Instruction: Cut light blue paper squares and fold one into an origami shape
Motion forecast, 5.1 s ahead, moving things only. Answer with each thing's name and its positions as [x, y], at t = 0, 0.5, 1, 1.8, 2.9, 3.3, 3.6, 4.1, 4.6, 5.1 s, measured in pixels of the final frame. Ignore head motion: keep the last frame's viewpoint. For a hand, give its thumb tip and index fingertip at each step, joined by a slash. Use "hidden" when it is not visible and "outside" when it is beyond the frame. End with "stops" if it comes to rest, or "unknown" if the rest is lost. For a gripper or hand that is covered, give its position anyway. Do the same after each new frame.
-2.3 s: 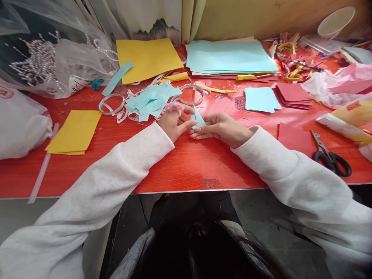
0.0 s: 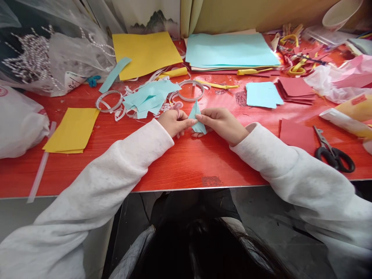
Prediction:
light blue folded origami paper: [197, 119] [198, 121] [199, 120] [200, 116] [192, 107] [193, 109] [194, 111] [192, 109] stops
left hand: [197, 122]/[187, 127] [198, 124]/[189, 128] [198, 128]/[192, 129] [198, 118]/[193, 118] [199, 116]/[192, 110] [197, 123]/[194, 112] stops
right hand: [195, 116]/[197, 124] [194, 117]/[199, 122] [194, 117]/[200, 125] [201, 106]/[202, 117] [199, 118]/[198, 119] [197, 118]/[200, 121] [198, 118]/[199, 121] [201, 114]/[198, 116] [202, 119]/[201, 120] [198, 116]/[200, 117]

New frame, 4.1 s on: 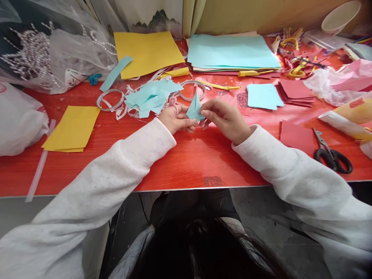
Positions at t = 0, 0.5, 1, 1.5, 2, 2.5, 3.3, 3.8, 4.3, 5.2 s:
left hand: [198, 122]/[196, 114] [198, 120]/[197, 115] [197, 119]/[195, 114] [196, 123]/[197, 118] [198, 123]/[198, 117] [199, 122]/[199, 115] [197, 121]/[196, 118] [195, 112]/[191, 118] [197, 115]/[193, 117] [198, 113]/[194, 118]
right hand: [203, 114]/[201, 116] [204, 119]/[204, 120] [201, 116]/[203, 117] [198, 117]/[201, 119] [198, 117]/[201, 119] [198, 117]/[200, 120] [196, 120]/[201, 125] [192, 126]/[195, 130] stops

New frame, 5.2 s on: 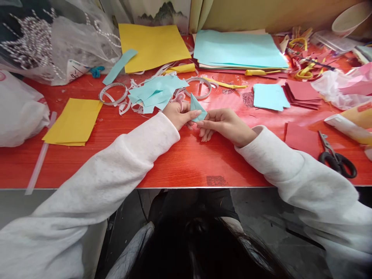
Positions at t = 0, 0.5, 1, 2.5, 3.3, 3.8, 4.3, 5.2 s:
light blue folded origami paper: [197, 109] [194, 114] [201, 115] [203, 120] [201, 123] [210, 115] [214, 109] [214, 110]
left hand: [204, 111]/[200, 116] [207, 116]/[200, 119] [202, 109]/[195, 106] [203, 116]/[203, 112] [200, 115]/[196, 122] [205, 101]/[198, 115] [212, 89]/[203, 105] [218, 93]/[210, 100]
right hand: [197, 124]/[200, 129] [198, 120]/[200, 131] [204, 113]/[204, 117] [205, 117]/[202, 116] [201, 118]/[202, 123] [212, 108]/[210, 118] [214, 107]/[215, 117] [215, 106]/[214, 115]

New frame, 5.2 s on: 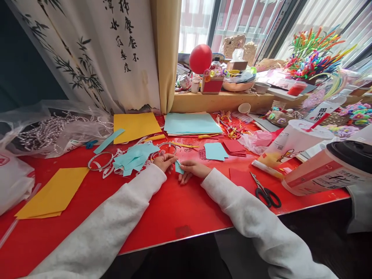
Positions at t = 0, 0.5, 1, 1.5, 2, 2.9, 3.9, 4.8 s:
left hand: [179, 157]/[176, 160] [176, 156]/[174, 161] [177, 158]/[176, 162] [175, 155]/[176, 161] [179, 157]/[175, 162] [177, 153]/[176, 158] [180, 158]/[176, 161] [180, 170]/[181, 164]
right hand: [177, 166]/[179, 171] [177, 168]/[179, 171] [178, 168]/[180, 172] [179, 168]/[181, 173] [178, 168]/[181, 171] [177, 167]/[181, 173] [179, 168]/[180, 172] [184, 161]/[184, 164]

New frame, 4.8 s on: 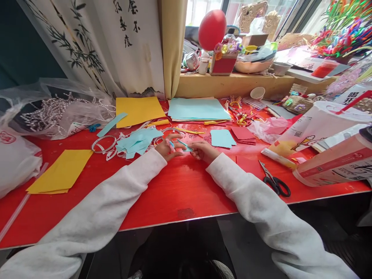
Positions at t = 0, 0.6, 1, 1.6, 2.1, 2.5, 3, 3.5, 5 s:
light blue folded origami paper: [184, 146] [179, 150] [180, 148] [179, 154] [179, 154] [180, 153] [179, 153] [179, 153] [177, 150]
left hand: [183, 154]/[184, 149] [180, 143]/[177, 144] [181, 145]/[181, 144] [179, 148]/[180, 150] [179, 145]/[178, 143] [181, 142]/[175, 148] [180, 138]/[175, 147] [177, 140]/[175, 147] [181, 148]/[182, 140]
right hand: [187, 146]/[187, 148] [182, 146]/[181, 151] [185, 146]/[181, 148] [179, 153]/[182, 158] [179, 154]/[180, 157] [178, 153]/[181, 157] [180, 153]/[181, 156] [180, 153]/[181, 157] [179, 149]/[181, 156]

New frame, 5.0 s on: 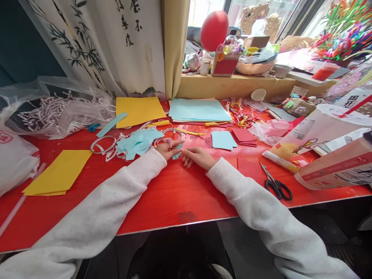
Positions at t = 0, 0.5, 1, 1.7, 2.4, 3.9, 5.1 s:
left hand: [181, 150]/[183, 141] [185, 152]/[182, 146] [181, 149]/[180, 145] [180, 154]/[181, 150] [182, 152]/[183, 150] [183, 156]/[181, 153] [180, 151]/[176, 147]
right hand: [180, 150]/[182, 158] [185, 146]/[188, 150] [186, 150]/[184, 148] [185, 153]/[182, 152] [187, 154]/[185, 153] [186, 152]/[183, 153] [184, 149]/[183, 153]

